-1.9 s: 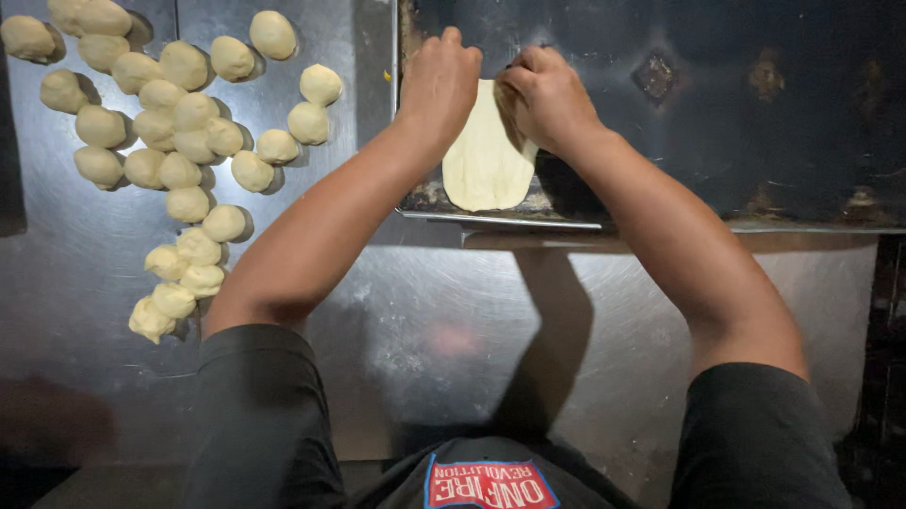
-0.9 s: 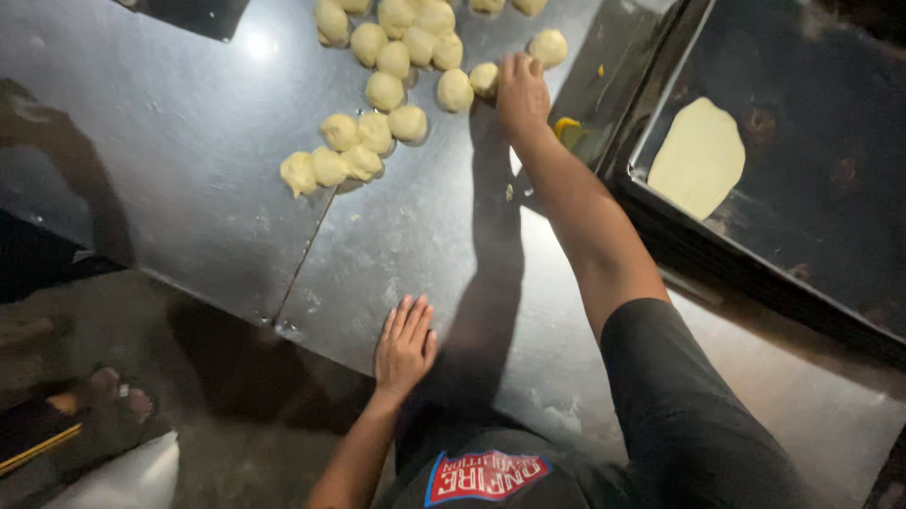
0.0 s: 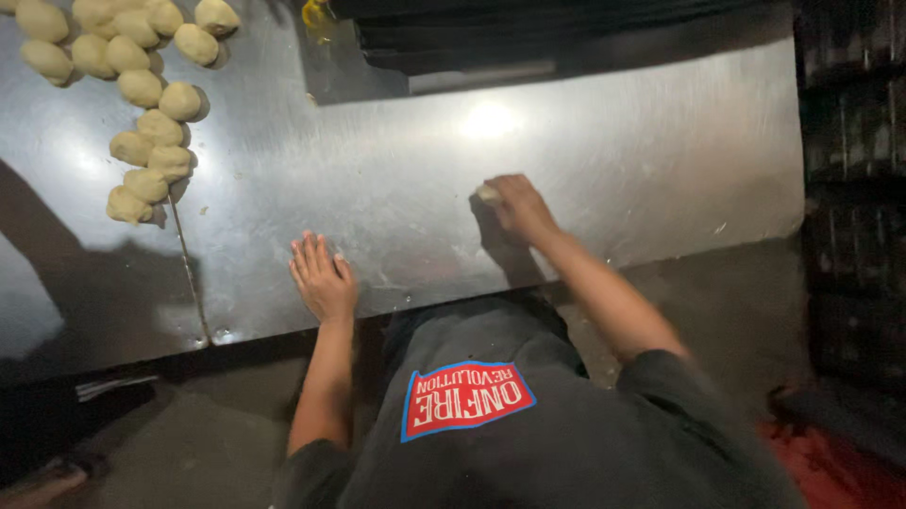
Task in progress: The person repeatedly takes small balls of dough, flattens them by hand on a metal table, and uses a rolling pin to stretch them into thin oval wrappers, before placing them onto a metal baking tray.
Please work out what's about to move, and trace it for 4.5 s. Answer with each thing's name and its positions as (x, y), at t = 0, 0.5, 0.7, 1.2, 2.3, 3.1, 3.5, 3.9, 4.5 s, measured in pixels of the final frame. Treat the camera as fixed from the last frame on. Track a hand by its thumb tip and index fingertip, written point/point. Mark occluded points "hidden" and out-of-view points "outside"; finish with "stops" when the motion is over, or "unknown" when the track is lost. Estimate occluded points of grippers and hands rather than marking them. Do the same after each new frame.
piece of dough: (490, 192) (499, 187) (505, 178) (506, 197) (504, 186) stops
white rolling pin: (481, 75) (481, 75) (481, 75) (481, 75) (506, 168) (506, 214) (502, 233) (499, 118) (499, 171)
left hand: (337, 258)/(319, 237) (340, 256)/(325, 233) (421, 232)/(417, 205) (512, 231)/(502, 209) (474, 151)/(465, 127) (471, 192)/(462, 161) (480, 244)/(467, 212) (469, 92)/(463, 84) (468, 170)/(462, 139)
right hand: (500, 203)/(490, 182) (479, 234)/(490, 190) (476, 225)/(486, 187) (517, 232)/(514, 206) (532, 173)/(530, 153) (539, 203)/(543, 179) (542, 230)/(534, 214) (538, 135)/(535, 115) (533, 180)/(530, 158)

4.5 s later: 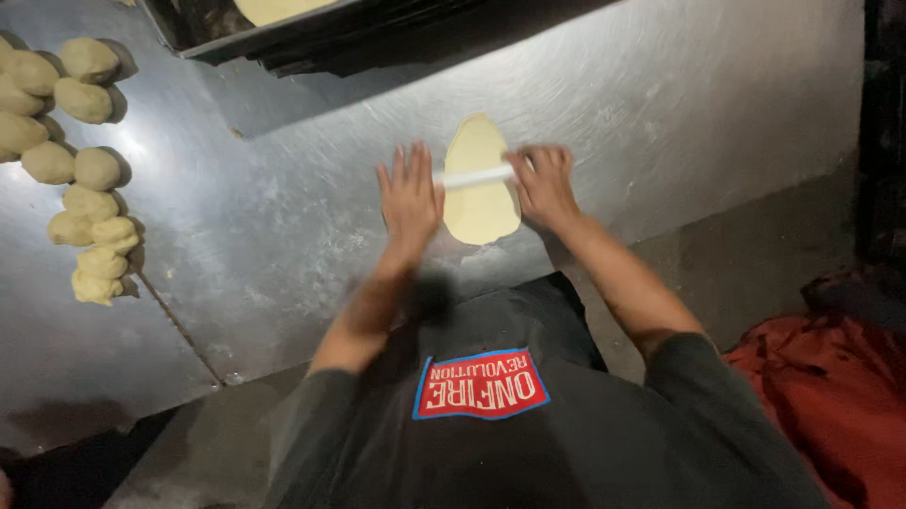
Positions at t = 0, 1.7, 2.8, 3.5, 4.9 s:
piece of dough: (478, 184) outside outside stops
piece of dough: (89, 59) (89, 59) (89, 59) (74, 58) (468, 185)
white rolling pin: (471, 177) (457, 45) stops
right hand: (514, 175)/(506, 153) outside outside (96, 113)/(70, 102) (455, 224)/(459, 179)

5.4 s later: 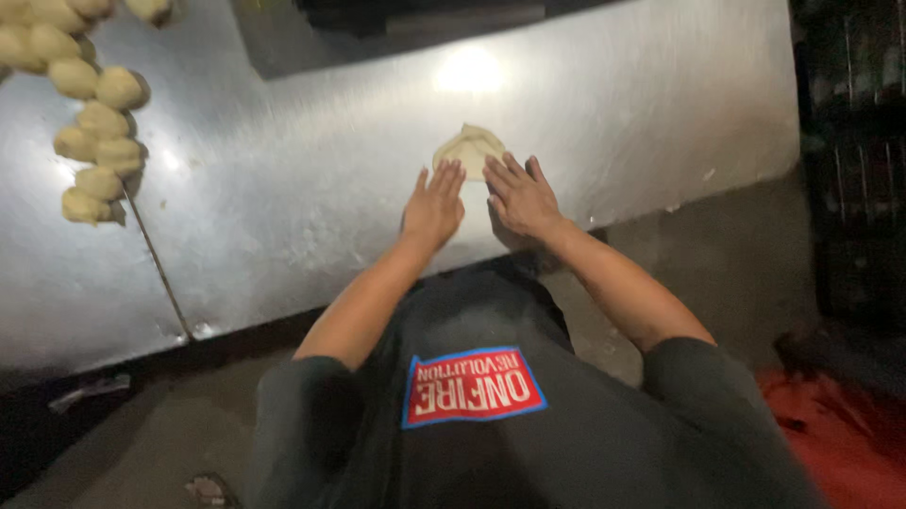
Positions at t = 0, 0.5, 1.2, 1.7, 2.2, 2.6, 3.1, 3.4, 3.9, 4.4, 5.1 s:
piece of dough: (471, 153) (472, 126) (472, 126) (472, 126) (472, 126) (472, 126) (472, 126) (472, 126) (474, 126) (476, 138) outside
white rolling pin: (467, 20) (467, 20) (459, 84) (467, 133) (478, 199) (461, 94) (472, 200) (468, 103) (469, 51) stops
left hand: (469, 196)/(466, 163) (489, 229)/(486, 193) (431, 66)/(415, 45) (433, 107)/(420, 76) (455, 214)/(441, 185) (428, 65)/(419, 54) (453, 210)/(439, 179) (436, 81)/(429, 64) (465, 93)/(453, 57) (465, 99)/(460, 101) outside
right hand: (491, 195)/(486, 166) (513, 65)/(511, 45) (490, 89)/(485, 62) (505, 112)/(506, 97) (509, 197)/(509, 172) (493, 94)/(491, 67) (518, 195)/(511, 176) (500, 101)/(493, 77) (472, 110)/(469, 71) (483, 101)/(483, 100) outside

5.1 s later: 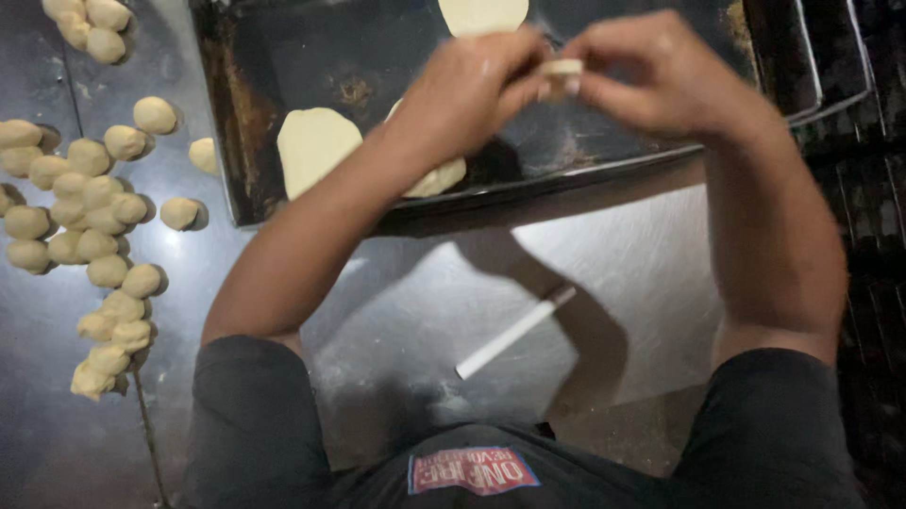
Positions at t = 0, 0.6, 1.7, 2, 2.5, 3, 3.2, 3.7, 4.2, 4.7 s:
piece of dough: (561, 73) (528, 128) stops
white rolling pin: (515, 332) (515, 332) (514, 220) (506, 204) stops
clump of dough balls: (112, 339) (112, 339) (112, 339) (112, 339) (112, 339) (110, 328) (157, 353) (436, 294) (473, 247) (473, 247)
piece of dough: hidden hidden hidden hidden hidden hidden hidden hidden (555, 346) (436, 384)
small dough ball: hidden hidden hidden hidden hidden hidden hidden (390, 317) (356, 274) (356, 274)
left hand: (547, 91)/(535, 70) (516, 82)/(516, 71) (361, 343)/(357, 329) (323, 369)/(316, 356) (77, 393)/(65, 391) (118, 334)/(113, 333) (150, 360)/(139, 353) (384, 299)/(377, 280) (365, 369)/(341, 355) (362, 430)/(349, 412)
right hand: (570, 96)/(558, 81) (538, 83)/(531, 76) (507, 240)/(520, 223) (504, 227)/(509, 214) (311, 301)/(311, 292) (124, 308)/(139, 307) (180, 339)/(185, 321) (481, 284)/(473, 263) (553, 342)/(554, 312) (450, 355)/(444, 331)

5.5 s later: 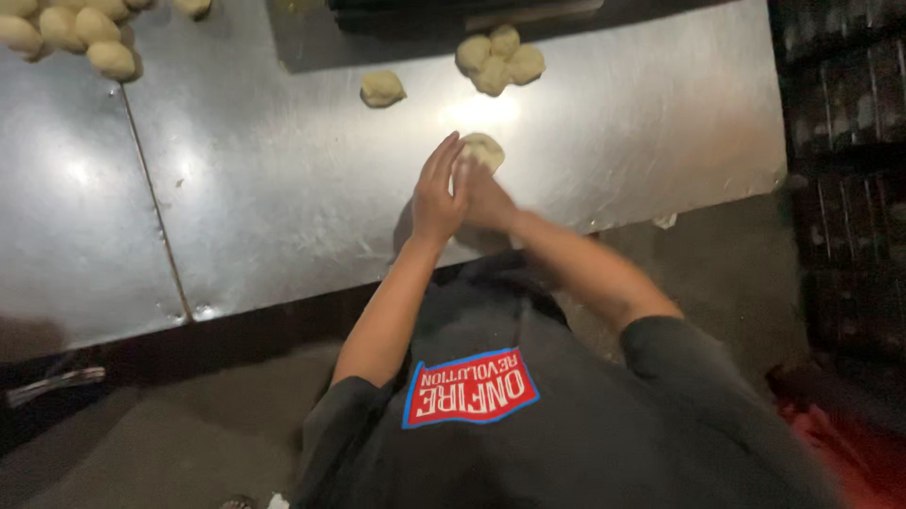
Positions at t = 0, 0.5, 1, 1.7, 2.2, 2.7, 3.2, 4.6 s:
white rolling pin: (531, 14) (531, 14) (576, 39) (475, 106) (475, 182) (472, 119) (479, 214) (514, 66)
piece of dough: (480, 153) (486, 135) (480, 118) (480, 118) (480, 118) (480, 118) (480, 118) (477, 136)
left hand: (463, 170)/(459, 146) (489, 221)/(484, 181) (475, 219)/(468, 191) (447, 88)/(439, 62) (441, 186)/(427, 157) (440, 104)/(422, 77) (456, 228)/(446, 200) (460, 114)/(453, 109)
right hand: (448, 193)/(449, 163) (509, 175)/(497, 163) (599, 90)/(601, 70) (507, 119)/(502, 95) (506, 182)/(508, 159) (500, 126)/(495, 103) (515, 222)/(512, 201) (482, 112)/(485, 105)

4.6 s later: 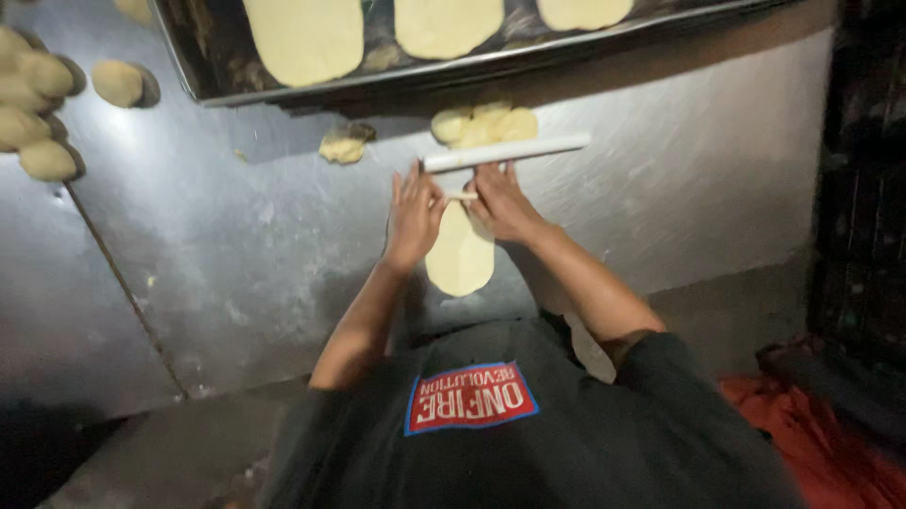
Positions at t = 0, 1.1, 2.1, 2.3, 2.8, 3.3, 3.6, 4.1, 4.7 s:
white rolling pin: (505, 153) (505, 153) (505, 153) (503, 160) (642, 104) (657, 98) stops
piece of dough: (460, 246) outside outside outside outside outside hidden hidden hidden
piece of dough: hidden hidden hidden hidden (538, 126) (526, 141) (577, 234) (463, 257) (462, 272)
left hand: (446, 200)/(438, 193) outside (521, 12)/outside (451, 177)/(453, 165) (489, 151)/(496, 125) (500, 133)/(491, 104) (501, 131)/(492, 106) (360, 317)/(350, 293) (408, 352)/(409, 333)
right hand: (470, 204)/(473, 194) outside outside (542, 180)/(532, 144) (683, 120)/(684, 89) (507, 148)/(520, 143) (572, 245)/(576, 232) (473, 248)/(467, 228) (452, 274)/(460, 239)

